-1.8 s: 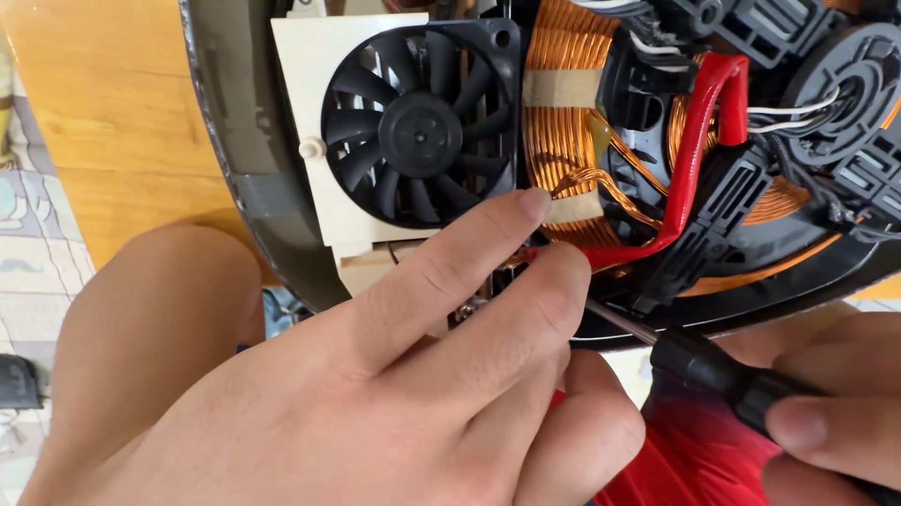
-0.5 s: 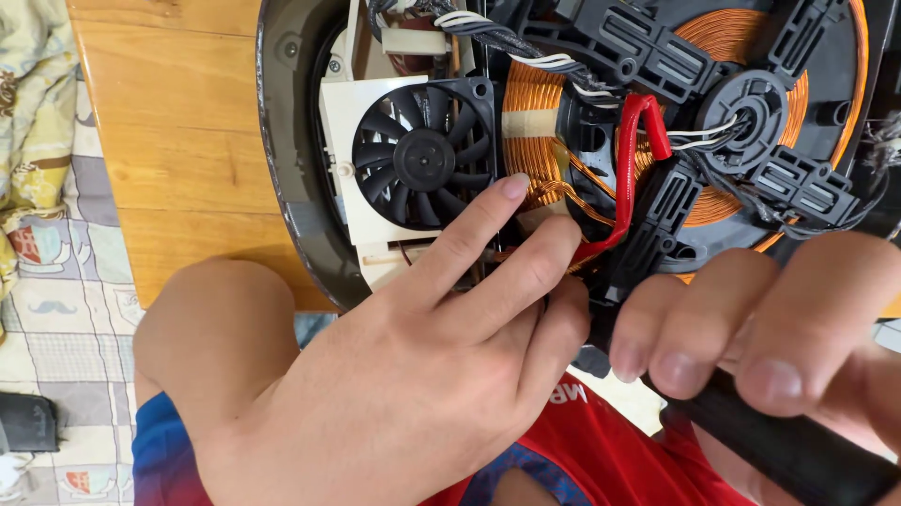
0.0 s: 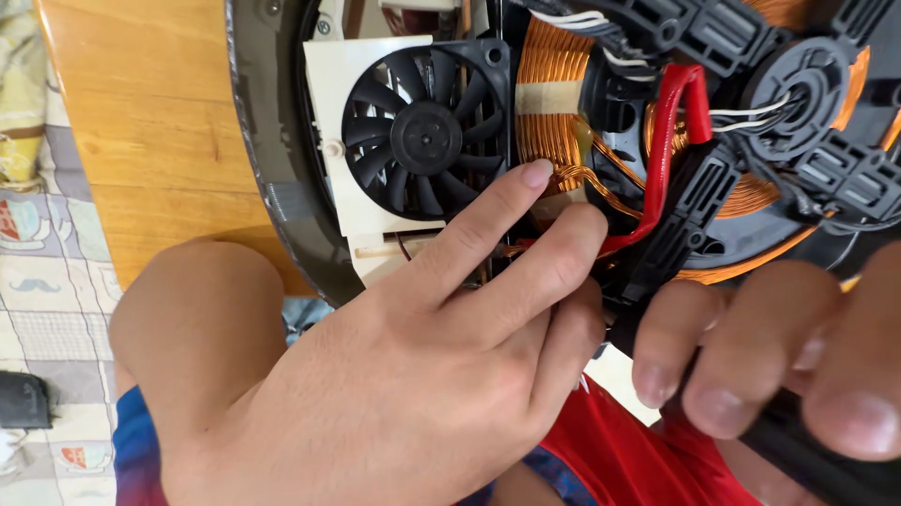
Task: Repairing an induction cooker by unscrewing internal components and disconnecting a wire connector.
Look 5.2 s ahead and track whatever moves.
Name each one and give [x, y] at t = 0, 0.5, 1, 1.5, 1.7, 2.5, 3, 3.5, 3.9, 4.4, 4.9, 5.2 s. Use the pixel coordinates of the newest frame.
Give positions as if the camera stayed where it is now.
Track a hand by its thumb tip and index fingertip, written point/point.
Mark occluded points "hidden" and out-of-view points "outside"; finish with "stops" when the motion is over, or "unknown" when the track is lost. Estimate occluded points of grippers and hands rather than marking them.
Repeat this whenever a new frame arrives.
black-handled screwdriver: [746, 419] [701, 390] [721, 428] [687, 381] [676, 379] [689, 387] [681, 384] [673, 386] stops
left hand: [530, 325]/[540, 278] [534, 321]/[544, 278] [568, 350]/[588, 287] [592, 359]/[679, 280] [559, 342]/[673, 274] [556, 332]/[656, 260] [565, 330]/[660, 257] [562, 338]/[660, 259] [561, 330]/[663, 257] [562, 335]/[661, 261] stops
right hand: [864, 484]/[873, 408] [900, 476]/[874, 458] outside/[872, 478] [706, 447]/[715, 406] [642, 450]/[674, 408] [644, 434]/[705, 418] [628, 421]/[697, 413] [621, 422]/[683, 424] [616, 436]/[678, 421] [608, 437]/[681, 422] [609, 427]/[679, 420] [623, 436]/[674, 434]

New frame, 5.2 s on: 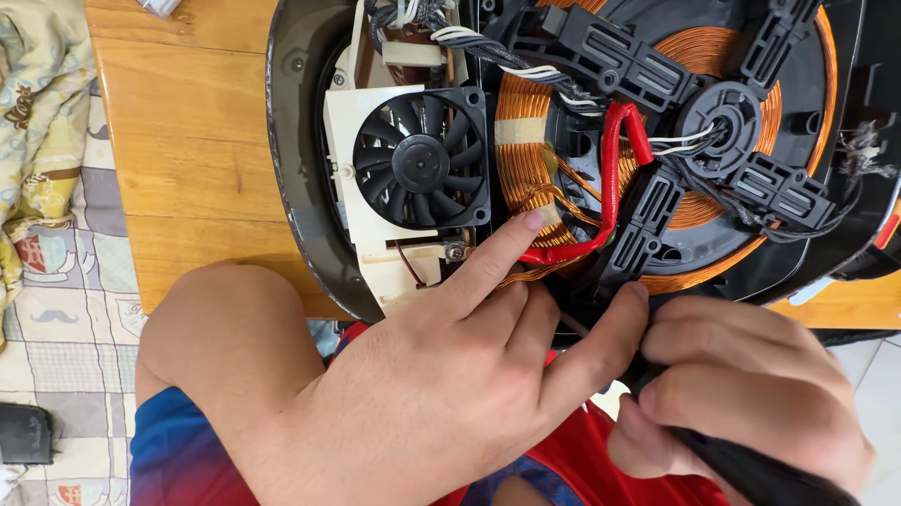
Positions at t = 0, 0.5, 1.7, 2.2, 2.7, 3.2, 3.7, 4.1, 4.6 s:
black-handled screwdriver: [642, 377] [641, 380] [648, 382] [657, 375] [673, 363] [680, 371] [683, 373] [703, 386] [709, 397]
left hand: [545, 328]/[622, 261] [549, 330]/[622, 266] [542, 328]/[621, 272] [538, 323]/[624, 264] [547, 329]/[643, 267] [547, 332]/[653, 267] [545, 320]/[643, 266] [554, 318]/[637, 266] [561, 318]/[624, 267]
right hand: [605, 423]/[647, 416] [599, 419]/[649, 413] [604, 433]/[658, 421] [617, 426]/[675, 425] [665, 425]/[700, 385] [659, 405]/[717, 394] [672, 406]/[731, 385] [685, 446]/[740, 397] [688, 450]/[749, 420]

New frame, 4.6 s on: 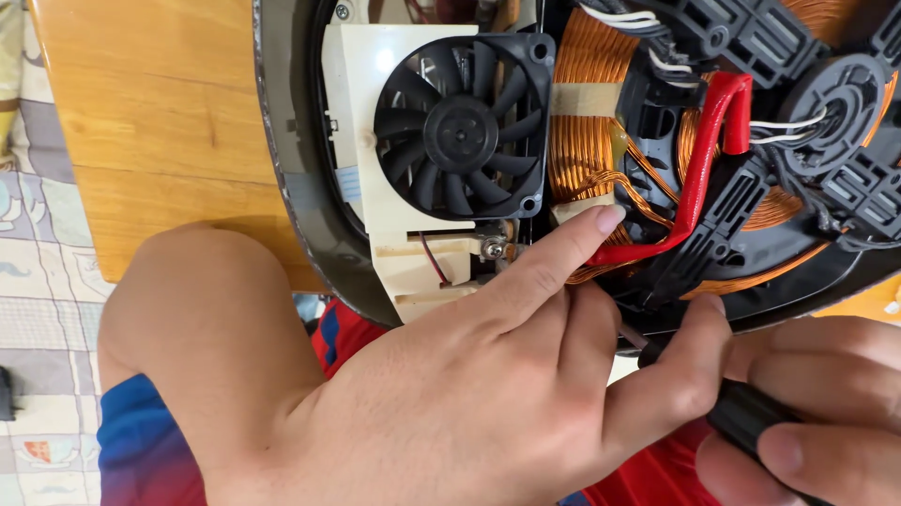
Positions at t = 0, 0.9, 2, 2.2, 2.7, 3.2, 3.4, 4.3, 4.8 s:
black-handled screwdriver: [738, 410] [792, 431] [727, 416] [724, 414] [699, 409] [687, 404] [697, 407] stops
left hand: [604, 330]/[694, 276] [595, 326]/[679, 268] [599, 338]/[689, 285] [592, 341]/[689, 284] [594, 350]/[676, 289] stops
right hand: [706, 463]/[788, 443] [842, 367]/[792, 376] [797, 470]/[863, 460] [751, 454]/[788, 425] [648, 446]/[717, 444] [652, 446]/[697, 421] [681, 436]/[728, 424] [662, 445]/[726, 449] [666, 434]/[740, 445]

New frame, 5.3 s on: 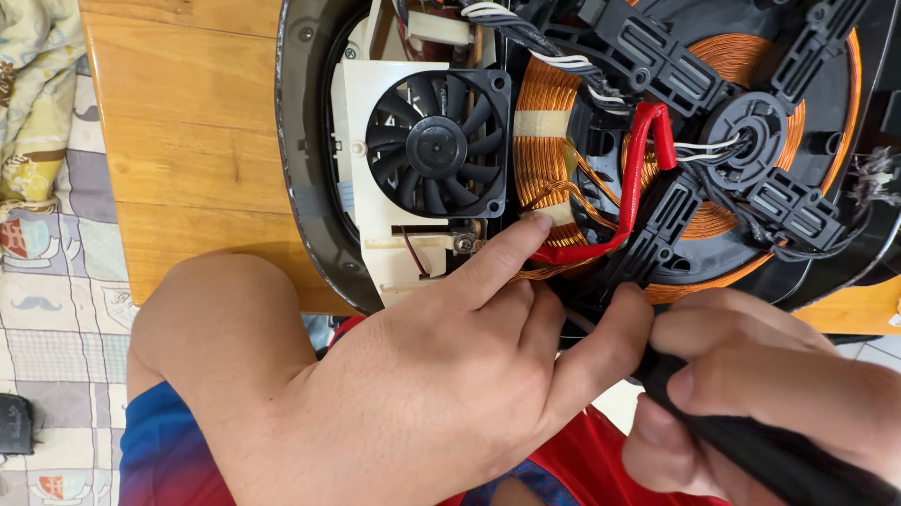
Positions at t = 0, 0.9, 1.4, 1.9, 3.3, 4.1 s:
black-handled screwdriver: [660, 377] [667, 378] [662, 379] [665, 385] [628, 408] [633, 395]
left hand: [549, 322]/[615, 268] [544, 314]/[621, 262] [548, 319]/[628, 255] [547, 317]/[627, 256] [558, 376]/[643, 286] [555, 354]/[647, 276]
right hand: [638, 407]/[677, 392] [639, 392]/[681, 388] [635, 409]/[671, 401] [627, 415]/[675, 400] [593, 445]/[639, 438] [596, 426]/[639, 422]

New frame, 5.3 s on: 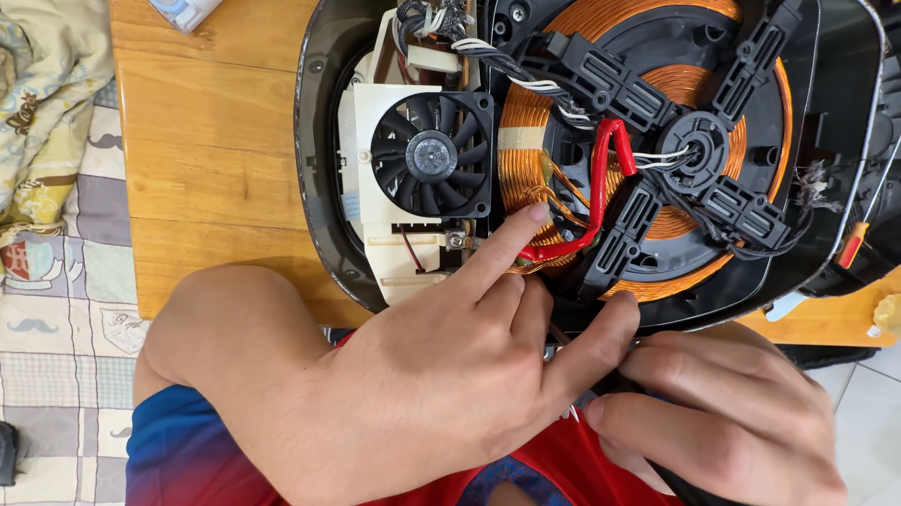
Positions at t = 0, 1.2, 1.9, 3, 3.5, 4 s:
left hand: [547, 341]/[608, 280] [546, 340]/[613, 279] [545, 348]/[615, 282] [542, 350]/[611, 284] [539, 352]/[612, 285] [552, 360]/[616, 285]
right hand: [573, 422]/[604, 412] [552, 434]/[596, 420] [562, 424]/[602, 417] [592, 435]/[621, 433] [598, 431]/[629, 435] [568, 416]/[617, 426]

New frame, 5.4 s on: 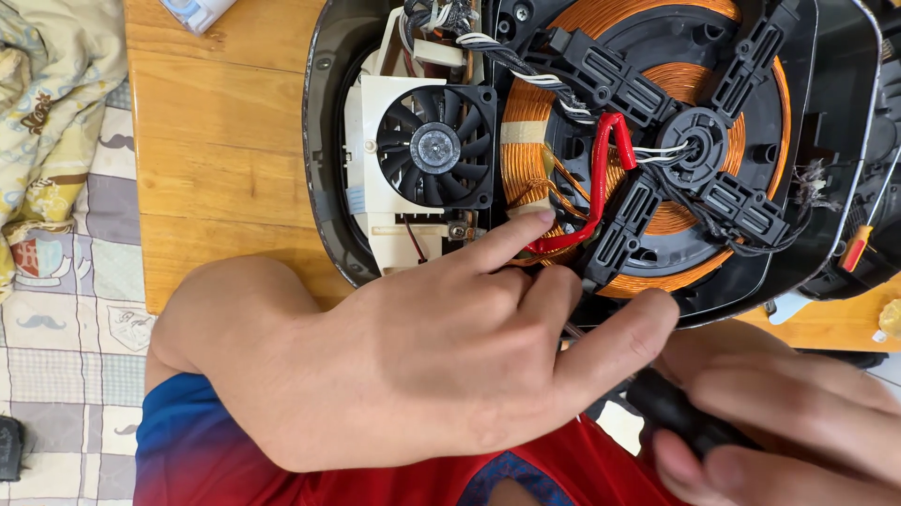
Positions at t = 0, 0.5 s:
left hand: [574, 332]/[648, 278] [652, 275]/[708, 262]

